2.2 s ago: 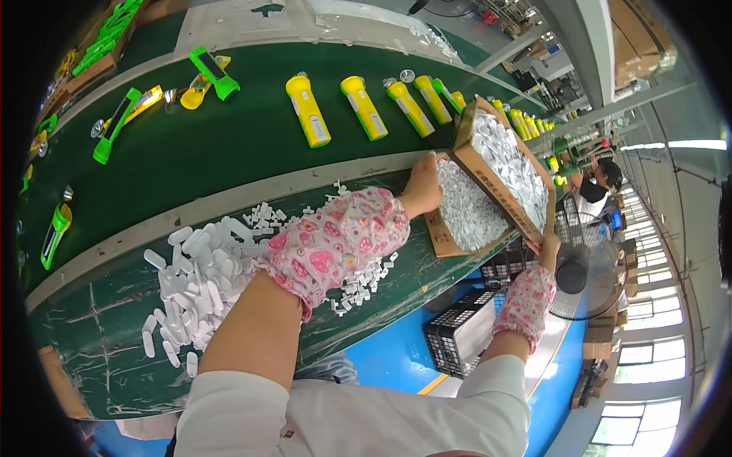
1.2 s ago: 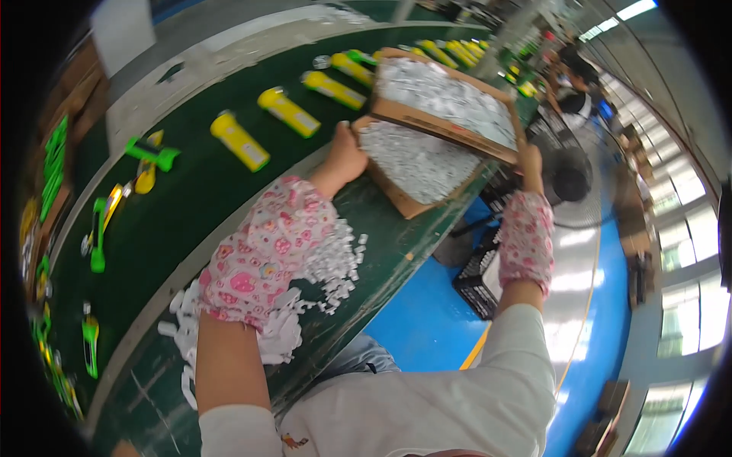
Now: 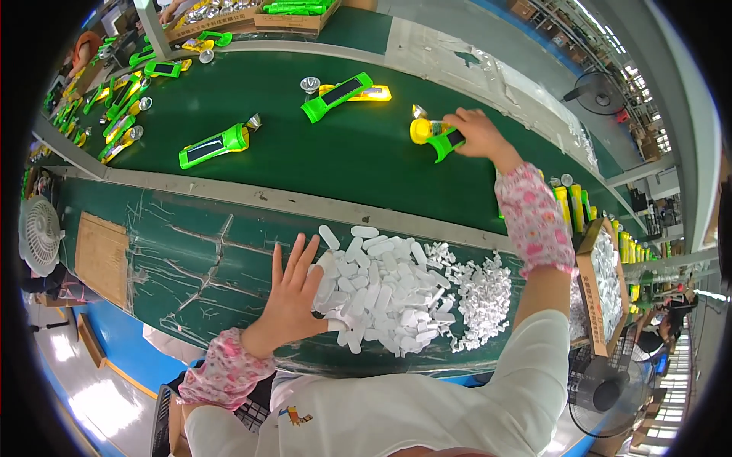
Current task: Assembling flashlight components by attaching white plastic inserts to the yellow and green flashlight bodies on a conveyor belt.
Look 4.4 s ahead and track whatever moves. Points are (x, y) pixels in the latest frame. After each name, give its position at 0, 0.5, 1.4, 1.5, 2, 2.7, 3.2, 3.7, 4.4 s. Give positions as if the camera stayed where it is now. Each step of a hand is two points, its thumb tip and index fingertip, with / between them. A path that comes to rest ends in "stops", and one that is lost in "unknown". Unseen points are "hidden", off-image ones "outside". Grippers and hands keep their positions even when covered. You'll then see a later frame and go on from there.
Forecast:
yellow and green flashlight: (444, 138) (418, 323) (363, 232) (368, 233) (390, 268) (399, 268) (381, 258) (362, 254) (342, 250)
white oval plastic insert: hidden hidden hidden hidden (443, 283) (402, 273) (360, 241) hidden hidden
left hand: (331, 314)/(320, 273) (347, 263)/(381, 250) (333, 217)/(377, 203) (335, 216)/(381, 204) (369, 245)/(398, 239) (389, 273)/(394, 233) (358, 236)/(370, 225) (345, 240)/(372, 227) (323, 218)/(358, 227)
right hand: (458, 145)/(446, 124) (441, 311)/(441, 281) (437, 281)/(448, 257) (454, 272)/(454, 263) (450, 288)/(451, 281) (407, 284)/(407, 262) (408, 277)/(409, 247) (383, 285)/(386, 250) (485, 254)/(491, 238)

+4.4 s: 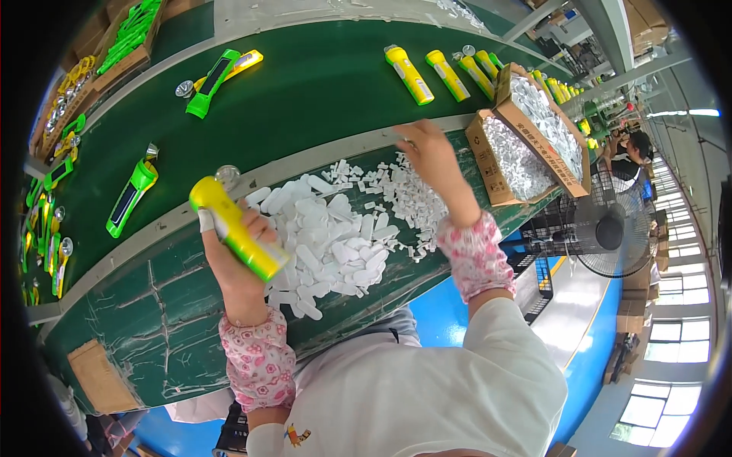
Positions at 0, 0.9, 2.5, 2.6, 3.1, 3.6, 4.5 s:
yellow and green flashlight: (238, 228) (273, 213) (245, 131) (256, 126) (261, 117) (269, 100) (269, 100)
yellow and green flashlight: (217, 80) (217, 80) (232, 79) (240, 73) (220, 111) (218, 166) (279, 161)
white oval plastic insert: hidden hidden hidden hidden hidden (317, 213) (310, 167)
left hand: (208, 211)/(244, 199) (252, 204)/(274, 183) (248, 111)/(251, 116) (259, 106)/(259, 112) (209, 108)/(238, 93) (189, 151)/(222, 130) (257, 159)/(282, 127)
right hand: (393, 154)/(389, 135) (362, 161)/(351, 152) (262, 69)/(246, 57) (274, 67)/(266, 59) (254, 134)/(277, 98) (320, 217)/(320, 205) (330, 153)/(321, 135)

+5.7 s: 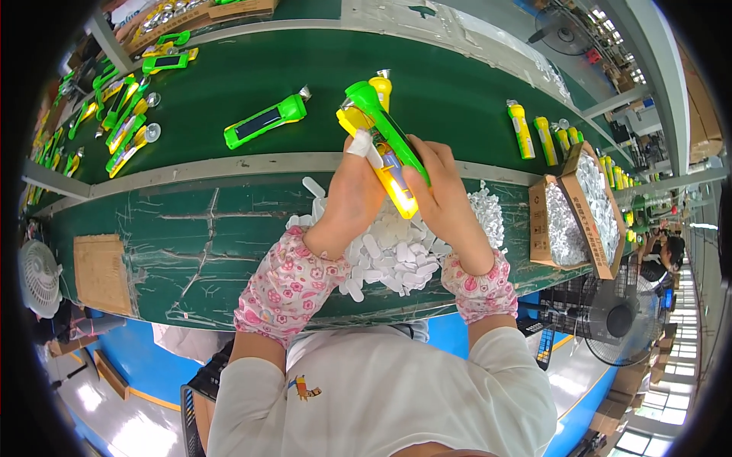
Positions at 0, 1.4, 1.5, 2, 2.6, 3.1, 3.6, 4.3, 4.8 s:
yellow and green flashlight: (384, 143) (361, 151) (348, 144) (405, 165) (415, 171) (403, 161) (465, 120) (478, 127) (478, 127)
yellow and green flashlight: (265, 121) (265, 121) (265, 121) (265, 121) (265, 121) (265, 121) (303, 112) (370, 149) (417, 158)
white oval plastic insert: hidden hidden hidden hidden hidden hidden hidden (424, 190) (419, 155)
small white switch piece: hidden hidden (479, 182) (448, 173) hidden hidden hidden hidden hidden
left hand: (360, 134)/(384, 117) (331, 118)/(351, 134) (318, 116)/(336, 126) (391, 148)/(403, 141) (404, 183)/(400, 148) (393, 141)/(406, 137) (287, 133)/(283, 100) (364, 131)/(369, 145) (385, 127)/(413, 126)
right hand: (403, 173)/(416, 137) (450, 187)/(453, 164) (479, 181)/(485, 173) (455, 174)/(456, 166) (412, 172)/(438, 150) (387, 190)/(405, 137) (460, 125)/(468, 118) (429, 193)/(424, 182) (419, 156)/(421, 140)

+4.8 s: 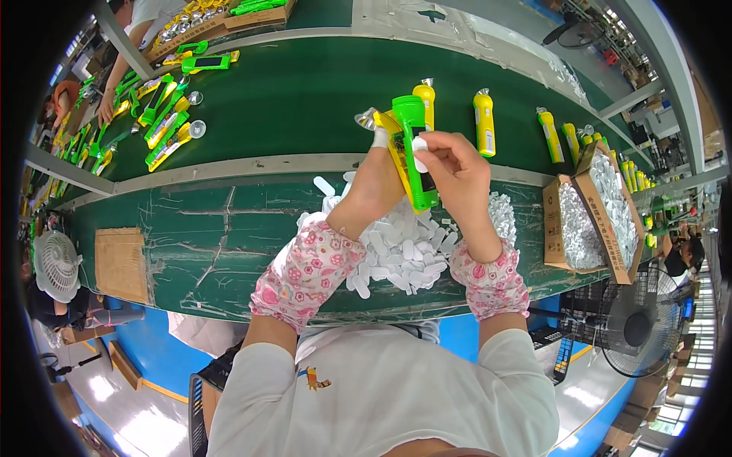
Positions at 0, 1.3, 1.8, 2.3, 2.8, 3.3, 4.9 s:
yellow and green flashlight: (409, 153) (370, 148) (365, 155) (382, 160) (386, 156) (388, 148) (354, 141)
white oval plastic insert: (420, 153) (358, 140) (386, 148) (422, 161) (424, 161) (413, 151) hidden
left hand: (388, 128)/(417, 126) (371, 140)/(375, 133) (390, 141)/(387, 124) (391, 139)/(393, 117) (416, 158)/(415, 120) (423, 169)/(426, 139) (345, 131)/(356, 113)
right hand: (420, 154)/(422, 138) (403, 173)/(401, 143) (402, 195)/(400, 152) (424, 205)/(437, 154) (426, 206)/(442, 155) (432, 196)/(445, 145) outside

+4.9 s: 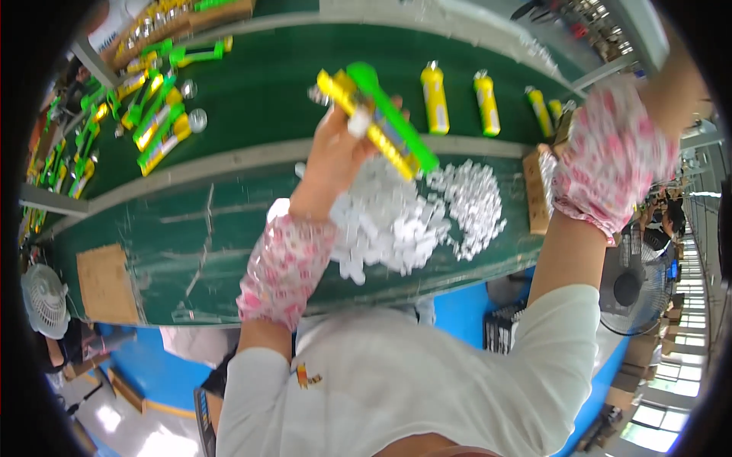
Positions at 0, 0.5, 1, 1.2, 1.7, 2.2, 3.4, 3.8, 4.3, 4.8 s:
yellow and green flashlight: (377, 121) (389, 116) (437, 133) (441, 131) (417, 128) (405, 124) (407, 140) (386, 126) (436, 152) (426, 144)
white oval plastic insert: hidden (428, 205) (450, 147) (438, 138) (393, 122) (374, 118) (385, 123) hidden hidden hidden
small white switch piece: hidden hidden hidden hidden hidden hidden hidden (442, 174) (437, 146) hidden
left hand: (365, 109)/(375, 91) (350, 86)/(384, 78) (413, 133)/(416, 100) (430, 142)/(424, 98) (394, 116)/(403, 106) (396, 123)/(393, 108) (360, 106)/(384, 115) (357, 92)/(379, 103) (417, 135)/(428, 125) (415, 150)/(418, 121)
right hand: outside (428, 210)/(431, 198) (460, 150)/(461, 126) (439, 142)/(441, 123) (438, 163)/(442, 132) (429, 153)/(427, 131) (439, 177)/(441, 147) (445, 176)/(446, 170) (444, 153)/(447, 142) (425, 137)/(450, 114)

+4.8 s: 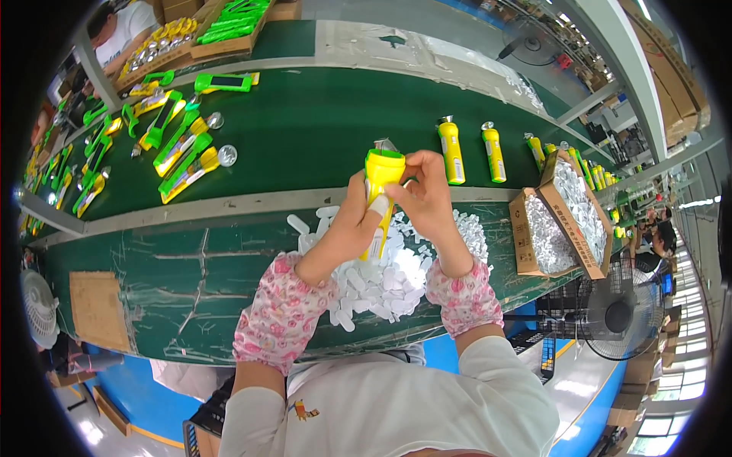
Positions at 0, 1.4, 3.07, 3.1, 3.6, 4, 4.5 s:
yellow and green flashlight: (381, 198) (442, 143) stops
yellow and green flashlight: (189, 170) (225, 161) (367, 183) (363, 185) (369, 180) (352, 171) (320, 181)
white oval plastic insert: hidden hidden (374, 169) (374, 170) (384, 179) (343, 163) (314, 170)
left hand: (378, 201)/(378, 172) (218, 184)/(210, 157) (353, 168)/(376, 148) (355, 172)/(374, 149) (384, 185)/(372, 152) (339, 160)/(347, 143) (328, 163)/(335, 157)
right hand: (387, 187)/(407, 162) (323, 178)/(321, 142) (373, 167)/(375, 150) (373, 167)/(376, 151) (383, 177)/(386, 163) (377, 211)/(390, 158) (362, 191)/(357, 166)

